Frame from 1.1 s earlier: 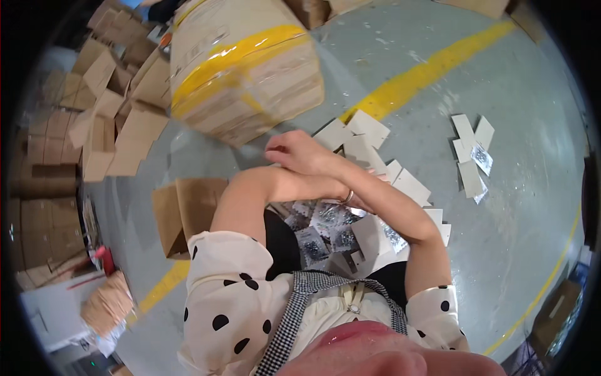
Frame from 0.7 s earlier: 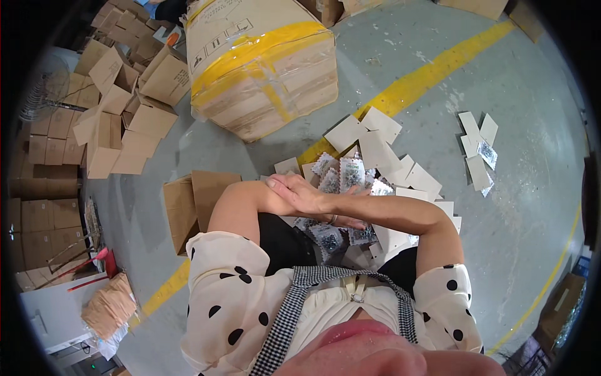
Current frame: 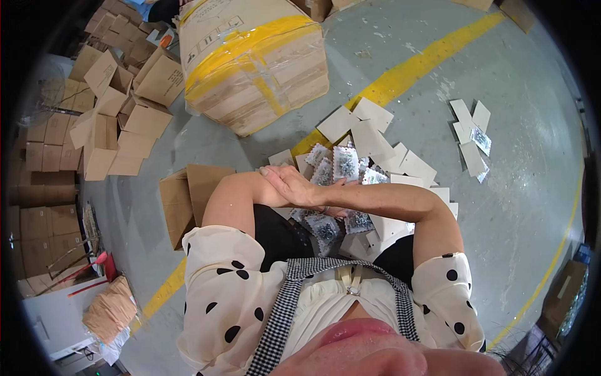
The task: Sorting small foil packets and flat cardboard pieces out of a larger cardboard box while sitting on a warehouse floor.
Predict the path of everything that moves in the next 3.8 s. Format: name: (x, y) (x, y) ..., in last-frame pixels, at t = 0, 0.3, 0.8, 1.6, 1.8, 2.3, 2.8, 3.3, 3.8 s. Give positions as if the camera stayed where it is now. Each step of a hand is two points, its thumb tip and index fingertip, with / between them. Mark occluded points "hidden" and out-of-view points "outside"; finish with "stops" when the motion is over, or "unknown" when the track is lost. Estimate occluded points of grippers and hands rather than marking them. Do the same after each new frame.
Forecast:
right hand: (266, 171)/(263, 178) (266, 173)/(266, 179) (265, 174)/(258, 177) (258, 132)/(254, 125) (258, 95)/(251, 74) (297, 73)/(295, 19) (255, 185)/(263, 181) (254, 177)/(262, 183) (322, 118)/(325, 122)

